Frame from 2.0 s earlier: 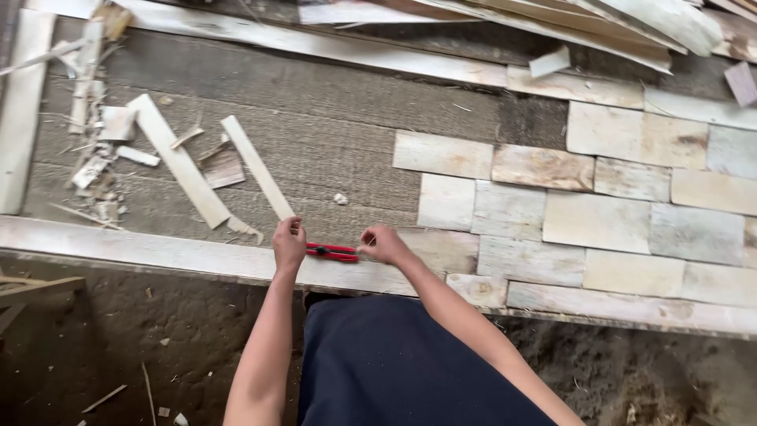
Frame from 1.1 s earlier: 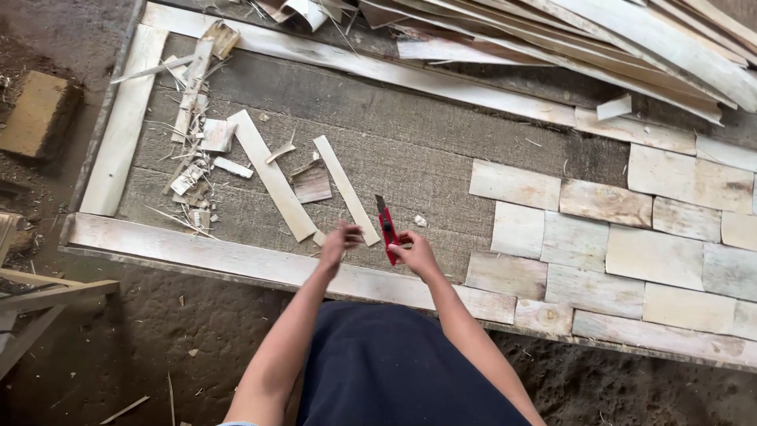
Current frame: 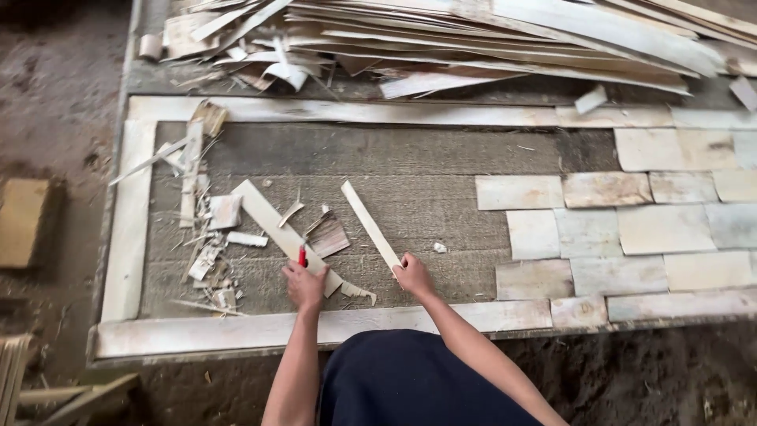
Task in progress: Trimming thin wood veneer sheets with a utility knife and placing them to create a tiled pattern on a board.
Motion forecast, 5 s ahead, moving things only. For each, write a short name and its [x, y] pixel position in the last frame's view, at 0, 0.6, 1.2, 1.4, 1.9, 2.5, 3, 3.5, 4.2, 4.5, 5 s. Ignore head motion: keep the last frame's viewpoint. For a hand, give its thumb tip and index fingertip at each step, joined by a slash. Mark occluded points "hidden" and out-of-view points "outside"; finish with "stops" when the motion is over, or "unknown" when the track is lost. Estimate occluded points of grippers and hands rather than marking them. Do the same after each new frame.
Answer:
red utility knife: [303, 257] [289, 251] [261, 308] [277, 325] [285, 388] [212, 368] [166, 349] [134, 352] [228, 291] [283, 279] [292, 289]
narrow veneer strip: [371, 226] [457, 220] [440, 220] [426, 223] [410, 230] [370, 226] [327, 214] [241, 228] [291, 224] stops
wider straight veneer strip: [284, 235] [274, 212] [251, 265] [266, 272] [267, 341] [202, 298] [174, 273] [155, 285] [268, 256] [324, 246] [345, 227]
brownish square veneer scrap: [328, 235] [328, 235] [328, 235] [328, 235] [328, 235] [328, 235] [256, 223] [217, 219] [211, 223] stops
jagged pale veneer scrap: [357, 291] [357, 291] [357, 291] [357, 291] [357, 291] [357, 291] [277, 267] [224, 256] hidden hidden hidden
curved veneer sliver: [291, 213] [291, 213] [291, 213] [291, 213] [291, 213] [291, 213] [252, 190] [213, 190] hidden hidden hidden
small white rectangular veneer scrap: [247, 239] [247, 239] [247, 239] [247, 239] [247, 239] [247, 239] [234, 248] hidden hidden hidden hidden
small white wood chip: [439, 247] [439, 247] [439, 247] [439, 247] [439, 247] [363, 229] hidden hidden hidden hidden hidden
left hand: [329, 268]/[297, 266] [309, 260]/[298, 253] [284, 310]/[271, 297] [298, 326]/[286, 310] [303, 385]/[287, 371] [232, 366]/[217, 350] [182, 349]/[173, 333] [153, 351]/[143, 336] [242, 295]/[237, 297] [297, 286]/[295, 276] [300, 300]/[303, 287]
right hand: [394, 268]/[402, 272] [460, 265]/[461, 258] [425, 251]/[429, 244] [418, 264]/[422, 251] [405, 264]/[407, 257] [358, 270]/[362, 258] [306, 260]/[320, 236] [231, 274]/[238, 256] [314, 266]/[316, 268] [303, 284]/[307, 282] [324, 292]/[326, 294]

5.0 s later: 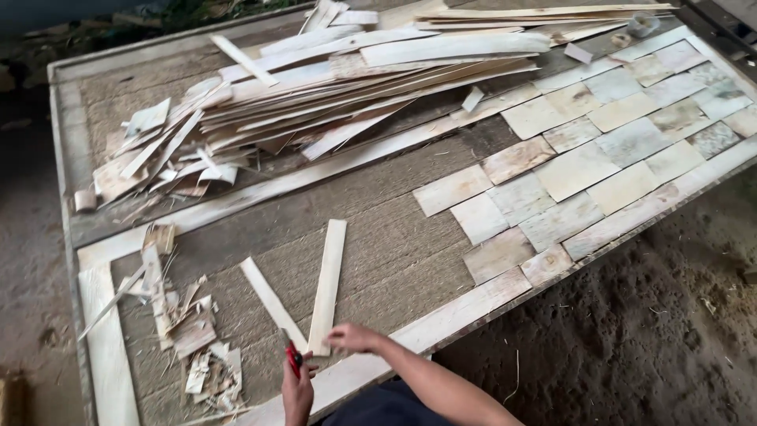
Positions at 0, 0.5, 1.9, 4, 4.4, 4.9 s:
red utility knife: [292, 356] [386, 326] [482, 235] [464, 5] [456, 54] [464, 160]
large pale veneer sheet: [454, 47] [454, 47] [454, 47] [455, 19] [457, 84] [479, 194]
left hand: [304, 363]/[302, 351] [390, 332]/[392, 334] [390, 263]/[390, 255] unknown
right hand: [321, 343]/[324, 345] [377, 325]/[385, 331] [482, 246]/[478, 242] [461, 6]/[454, 2] [453, 60]/[449, 67] [460, 168]/[456, 173]

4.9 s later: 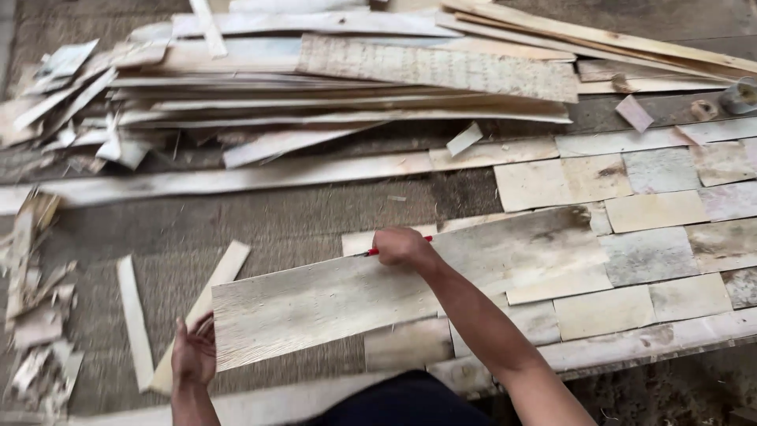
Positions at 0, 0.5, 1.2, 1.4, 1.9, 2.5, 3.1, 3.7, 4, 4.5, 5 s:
red utility knife: [396, 246] [358, 314] [300, 347] [292, 347] [270, 341] [180, 335] [176, 380] [268, 336] [274, 354] [284, 365] [272, 370]
narrow veneer strip: [135, 322] [135, 322] [135, 322] [135, 322] [107, 311] [17, 337] stops
wider straight veneer strip: [203, 310] [203, 310] [249, 290] [258, 289] [211, 269] [29, 291] outside outside outside [12, 285] [54, 270]
large pale veneer sheet: [408, 286] [395, 342] [256, 402] [246, 395] [224, 396] [156, 340] [124, 365] [153, 355] [163, 350] [176, 349] [172, 354]
left hand: [177, 319]/[211, 309] [194, 367]/[206, 370] [179, 369]/[162, 353] [187, 359]/[177, 347] [135, 351]/[135, 344] outside outside outside outside [4, 385]/outside [49, 356]/[30, 350]
right hand: [386, 257]/[382, 259] [342, 327]/[344, 324] [282, 362]/[284, 360] [278, 362]/[278, 363] [253, 357]/[256, 361] [165, 329]/[174, 335] [163, 375]/[160, 375] [252, 322]/[267, 323] [263, 332]/[273, 339] [273, 342]/[283, 351] [254, 350]/[268, 356]

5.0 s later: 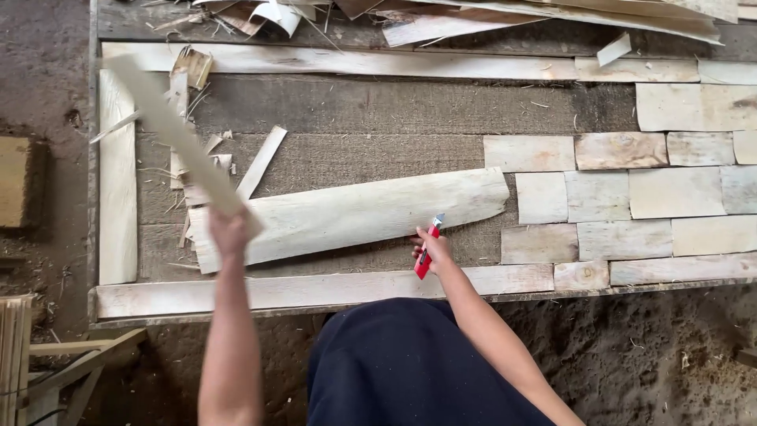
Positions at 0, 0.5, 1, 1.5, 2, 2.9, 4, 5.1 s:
red utility knife: [428, 246] [401, 250] [405, 252] [405, 252] [406, 254] [397, 241] [383, 196] [393, 254]
wider straight veneer strip: [183, 144] [361, 183] [368, 191] stops
left hand: [245, 206]/[228, 198] [376, 231]/[362, 222] [367, 221]/[359, 205] [374, 230]/[370, 199] [374, 229]/[371, 199] [378, 236]/[370, 200] stops
right hand: [415, 226]/[420, 235] [377, 239]/[384, 240] [383, 248]/[389, 244] [384, 249]/[389, 246] [385, 248]/[389, 246] [388, 246]/[390, 245] [383, 207]/[388, 208] [390, 265]/[399, 264]

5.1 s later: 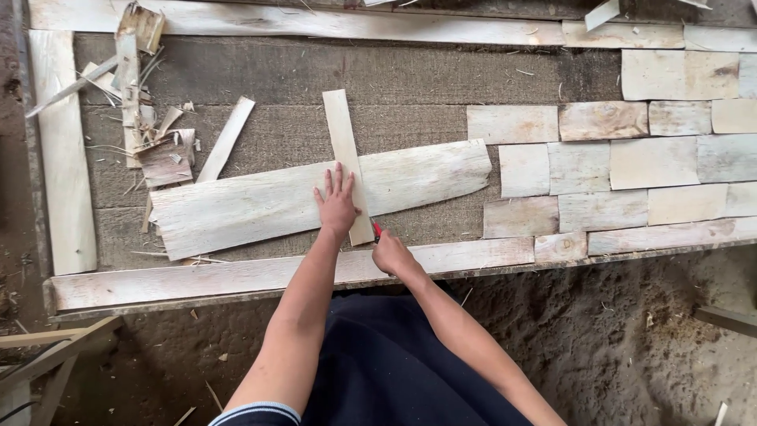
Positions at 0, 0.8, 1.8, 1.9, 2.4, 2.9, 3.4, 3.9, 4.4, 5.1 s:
red utility knife: [377, 233] [364, 169] [377, 231] [377, 234] [372, 176] [365, 168] [371, 203] [381, 242] [375, 177] [365, 169]
right hand: [374, 244]/[384, 243] [358, 181]/[365, 185] [371, 245]/[380, 244] [371, 245]/[381, 247] [368, 184]/[375, 189] [360, 176]/[369, 181] [365, 213]/[375, 217] [379, 250]/[386, 254] [372, 187]/[377, 190] [360, 177]/[368, 183]

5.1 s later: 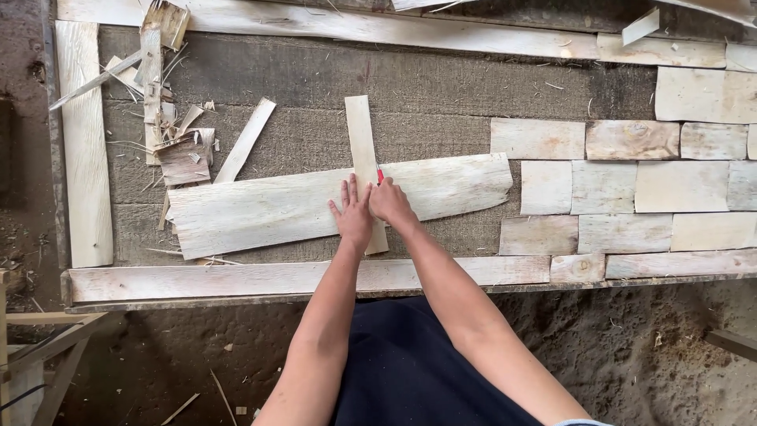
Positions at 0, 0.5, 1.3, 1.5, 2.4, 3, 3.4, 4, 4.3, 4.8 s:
red utility knife: [381, 178] [382, 203] [394, 250] [397, 226] [382, 181] [382, 196] [385, 222] [390, 246] [414, 256] [425, 241]
wider straight veneer strip: [367, 174] [366, 174] [364, 174] [364, 173] [367, 175] [366, 176] [364, 176] [364, 173] [365, 176] [336, 170]
left hand: [373, 221]/[369, 185] [371, 215]/[370, 184] [372, 220]/[368, 184] [372, 221]/[369, 184] [374, 221]/[370, 186] [367, 216]/[369, 185] [371, 222]/[368, 184] [372, 222]/[366, 182] [386, 213]/[366, 186] [337, 200]/[330, 164]
right hand: [375, 186]/[383, 192] [379, 211]/[387, 213] [388, 254]/[396, 256] [391, 232]/[396, 229] [379, 183]/[385, 190] [379, 201]/[386, 204] [379, 234]/[386, 233] [385, 254]/[394, 254] [406, 245]/[407, 254] [416, 231]/[414, 235]

